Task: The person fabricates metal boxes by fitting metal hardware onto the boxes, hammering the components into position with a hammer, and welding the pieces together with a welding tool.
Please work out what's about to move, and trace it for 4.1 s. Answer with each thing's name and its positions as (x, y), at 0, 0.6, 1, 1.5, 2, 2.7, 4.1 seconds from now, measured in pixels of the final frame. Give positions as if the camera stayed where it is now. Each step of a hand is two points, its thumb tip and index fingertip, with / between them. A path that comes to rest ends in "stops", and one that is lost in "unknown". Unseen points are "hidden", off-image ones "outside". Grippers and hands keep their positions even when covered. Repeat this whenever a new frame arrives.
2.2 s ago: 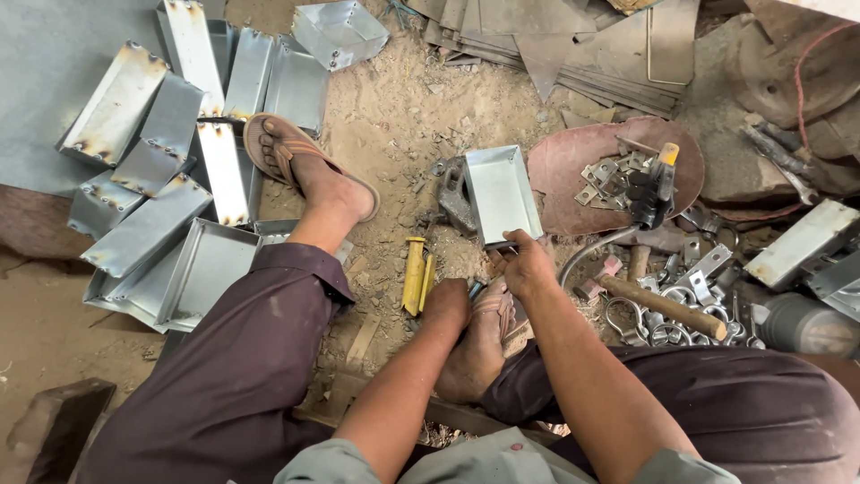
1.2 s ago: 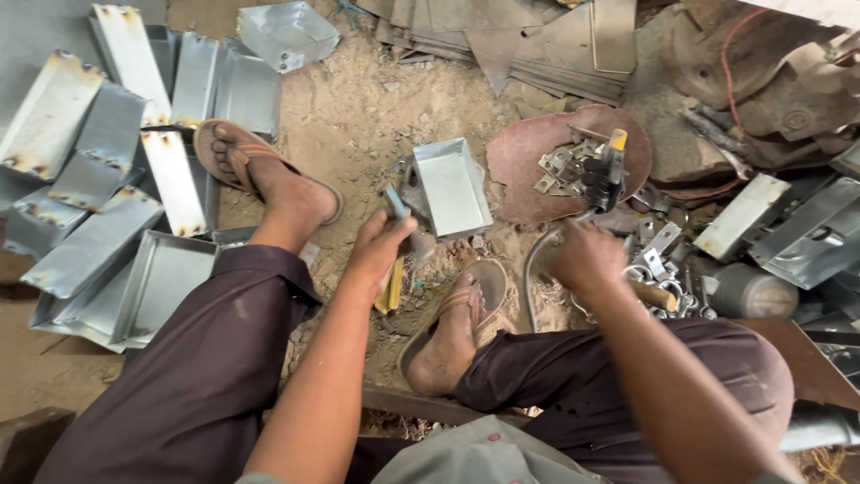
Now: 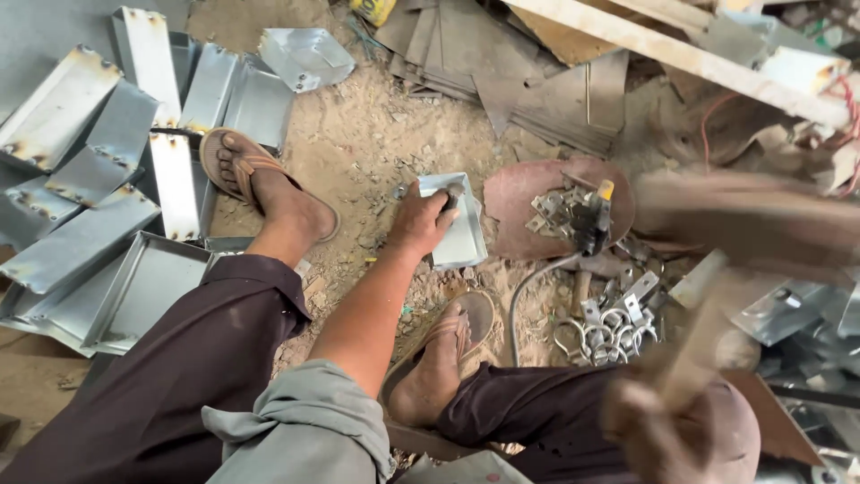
steel punch: (450, 198) (446, 197) (455, 199) (451, 214) (426, 186) (452, 320) hidden
wooden-handled hammer: (712, 302) (516, 213) (565, 286) (572, 265) (579, 245) (515, 329) (505, 353)
ring latch with long metal strap: (641, 289) (641, 289) (641, 289) (641, 289) (641, 289) (641, 289) (554, 288)
left hand: (457, 213)/(449, 196) (446, 210)/(446, 202) (457, 215)/(456, 197) (456, 225)/(462, 211) (437, 190)/(431, 186) (443, 337)/(434, 325) (495, 255)/(514, 253)
right hand: (562, 377)/(571, 362) (513, 285)/(521, 282) (535, 353)/(539, 337) (509, 307)/(516, 295) (555, 323)/(565, 316) (500, 344)/(514, 351) (610, 306)/(596, 297)

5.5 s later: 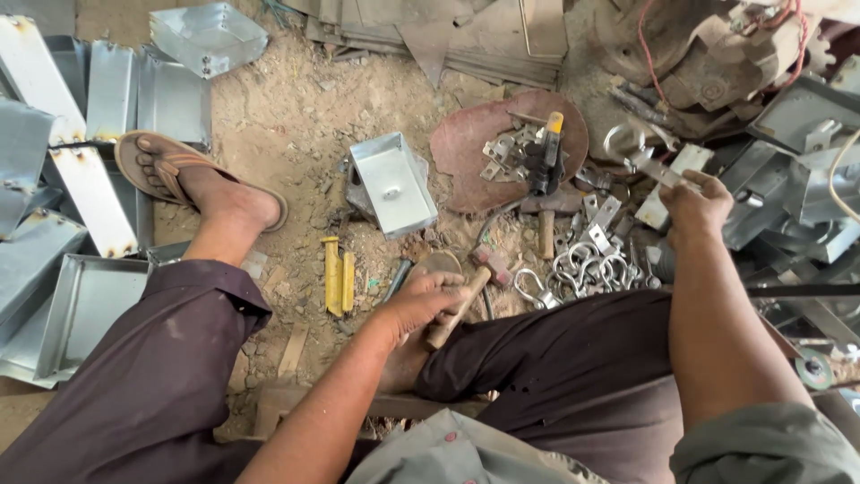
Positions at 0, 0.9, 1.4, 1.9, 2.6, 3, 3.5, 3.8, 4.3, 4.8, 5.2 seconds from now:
wooden-handled hammer: (465, 297) (468, 299) (467, 299) (466, 299) (447, 337) (447, 337) (447, 337) (463, 297) (461, 249) (446, 288) (302, 186)
ring latch with long metal strap: (649, 161) (580, 211) (611, 218) (611, 207) stops
ring latch with short metal bracket: hidden hidden hidden (605, 242) (441, 288) (445, 309) (391, 177) (381, 162) (378, 161) (375, 169) (374, 174)
left hand: (467, 291)/(466, 282) (477, 336)/(471, 334) (473, 335)/(468, 335) (476, 333)/(471, 333) (397, 257)/(444, 268) (454, 255)/(469, 269) (412, 200)/(409, 178) (393, 189)/(384, 165) (391, 190)/(387, 168) (391, 195)/(366, 146) (387, 198)/(364, 149)
right hand: (678, 183)/(683, 172) (619, 194)/(613, 183) (621, 243)/(619, 218) (614, 249)/(605, 241) (474, 320)/(469, 304) (469, 341)/(465, 320) (471, 275)/(502, 251) (457, 310)/(490, 295) (503, 288)/(507, 273) (514, 295)/(520, 267) (439, 245)/(447, 223)

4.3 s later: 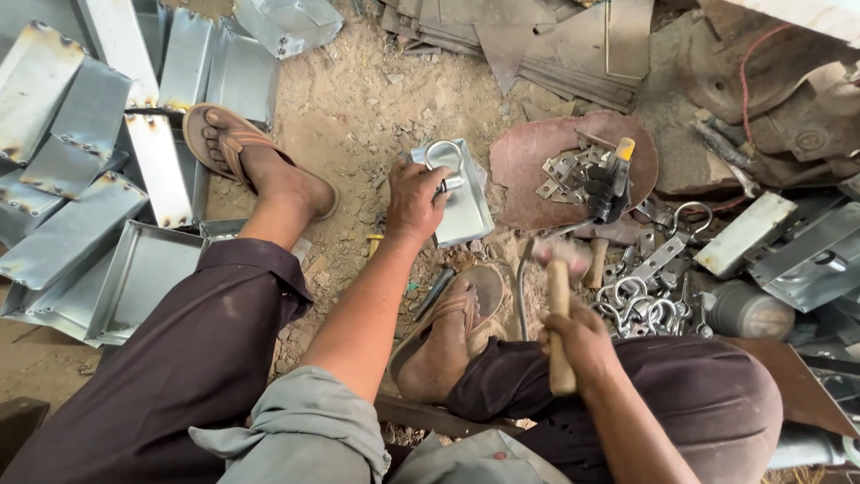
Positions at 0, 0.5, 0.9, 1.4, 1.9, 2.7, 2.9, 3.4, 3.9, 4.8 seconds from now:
open galvanized metal box: (457, 199) (450, 202) (446, 205) (443, 197) (441, 193) (439, 194) (436, 198) (438, 197) (435, 192) (439, 186)
wooden-handled hammer: (559, 298) (715, 426) (485, 224) (559, 143) (476, 178) (455, 138) (455, 193) (463, 201) (466, 206) (497, 167)
ring latch with short metal bracket: (445, 165) (438, 173) (436, 177) (425, 172) stops
left hand: (447, 194)/(448, 172) (446, 198)/(431, 146) (441, 201)/(429, 148) (435, 208)/(397, 155) (428, 207)/(403, 179) (428, 209)/(401, 179) (424, 208)/(399, 180) (426, 207)/(404, 183) (423, 204)/(405, 180) (423, 200)/(401, 173)
right hand: (547, 316)/(552, 300) (579, 339)/(587, 308) (494, 263)/(504, 241) (558, 239)/(578, 213) (513, 228)/(520, 193) (486, 204)/(488, 139) (483, 233)/(479, 183) (491, 252)/(485, 199) (488, 256)/(486, 203) (500, 238)/(511, 180)

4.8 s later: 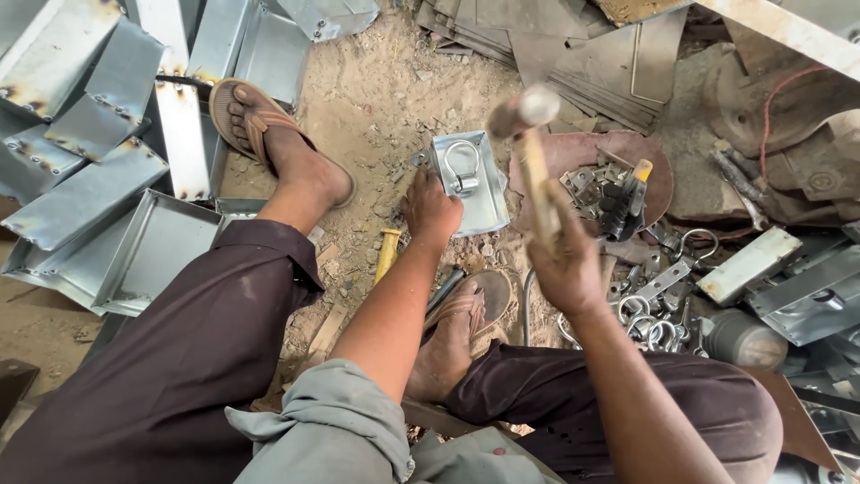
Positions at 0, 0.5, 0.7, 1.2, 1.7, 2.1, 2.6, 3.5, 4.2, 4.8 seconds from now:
open galvanized metal box: (470, 184) (468, 182) (470, 176) (522, 241) (551, 294) (459, 184) (471, 171) (482, 188) (475, 190) (469, 189)
wooden-handled hammer: (535, 172) (560, 244) (536, 290) (520, 298) (505, 306) stops
ring latch with short metal bracket: (461, 167) (461, 167) (466, 159) (542, 239) (564, 295) hidden hidden hidden hidden hidden
yellow and black welding electrode holder: (629, 199) (629, 199) (629, 199) (629, 199) (629, 199) (620, 190) (654, 201) (547, 224) (543, 229) (543, 235)
left hand: (449, 197)/(429, 166) (449, 190)/(429, 167) (452, 180)/(437, 168) (500, 247)/(485, 211) (503, 322)/(515, 273) (447, 224)/(426, 208) (478, 214)/(451, 199) (493, 235)/(462, 219) (489, 238)/(455, 216) (491, 233)/(458, 207)
right hand: (531, 244)/(550, 188) (547, 301)/(564, 260) (535, 320)/(535, 291) (568, 277)/(562, 247) (591, 246)/(562, 263) (631, 180)/(628, 203) (650, 190)/(634, 191) (515, 271)/(579, 212) (514, 273)/(571, 215) (510, 275)/(536, 234)

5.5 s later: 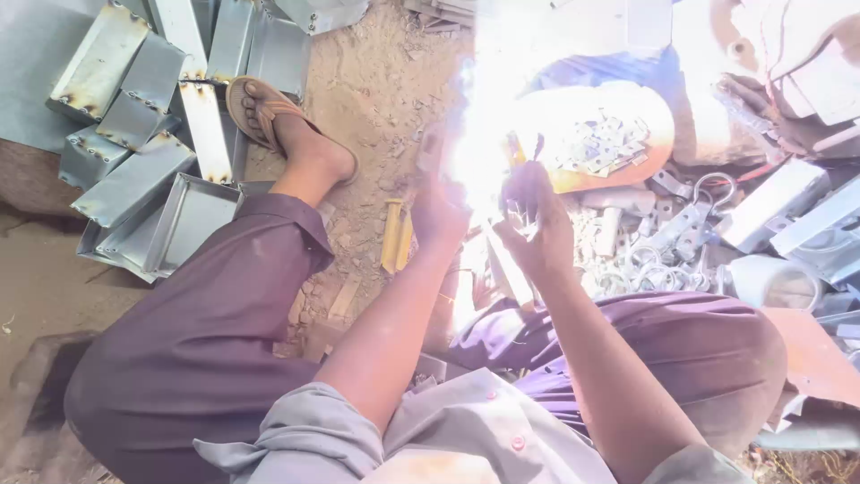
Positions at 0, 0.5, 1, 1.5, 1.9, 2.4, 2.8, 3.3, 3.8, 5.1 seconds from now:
open galvanized metal box: (450, 159) (449, 158) (436, 158) stops
yellow and black welding electrode holder: (520, 181) (546, 168) (500, 164) (490, 167) (491, 168) (493, 168) (494, 167) (499, 166) (488, 175) (484, 175)
left hand: (463, 192)/(439, 154) (459, 147)/(444, 147) (432, 121)/(428, 130) stops
right hand: (497, 222)/(533, 165) (509, 217)/(571, 160) (479, 216)/(528, 150) (476, 219)/(515, 153) (475, 219)/(519, 154) (477, 220)/(511, 158) (474, 216)/(517, 151) (476, 217)/(525, 152) (472, 226)/(513, 158) (470, 226)/(509, 158)

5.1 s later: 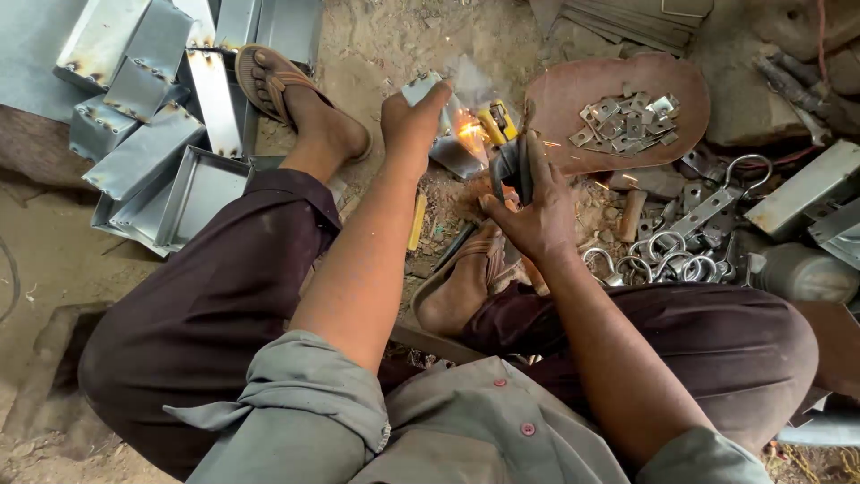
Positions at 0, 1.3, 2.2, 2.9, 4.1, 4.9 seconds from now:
open galvanized metal box: (447, 128) (462, 189) (457, 160) (454, 158) (453, 164) (453, 157)
yellow and black welding electrode holder: (508, 148) (523, 156) (526, 145) (520, 144) (513, 130) (517, 130)
left hand: (444, 86)/(443, 91) (422, 163)/(428, 169) (414, 144)/(429, 145) (413, 141)/(434, 140) (413, 145)/(427, 142) (418, 134)/(435, 141)
right hand: (489, 202)/(535, 129) (495, 205)/(555, 141) (489, 189)/(559, 139) (486, 189)/(548, 138) (485, 187)/(543, 116) (495, 183)/(542, 114)

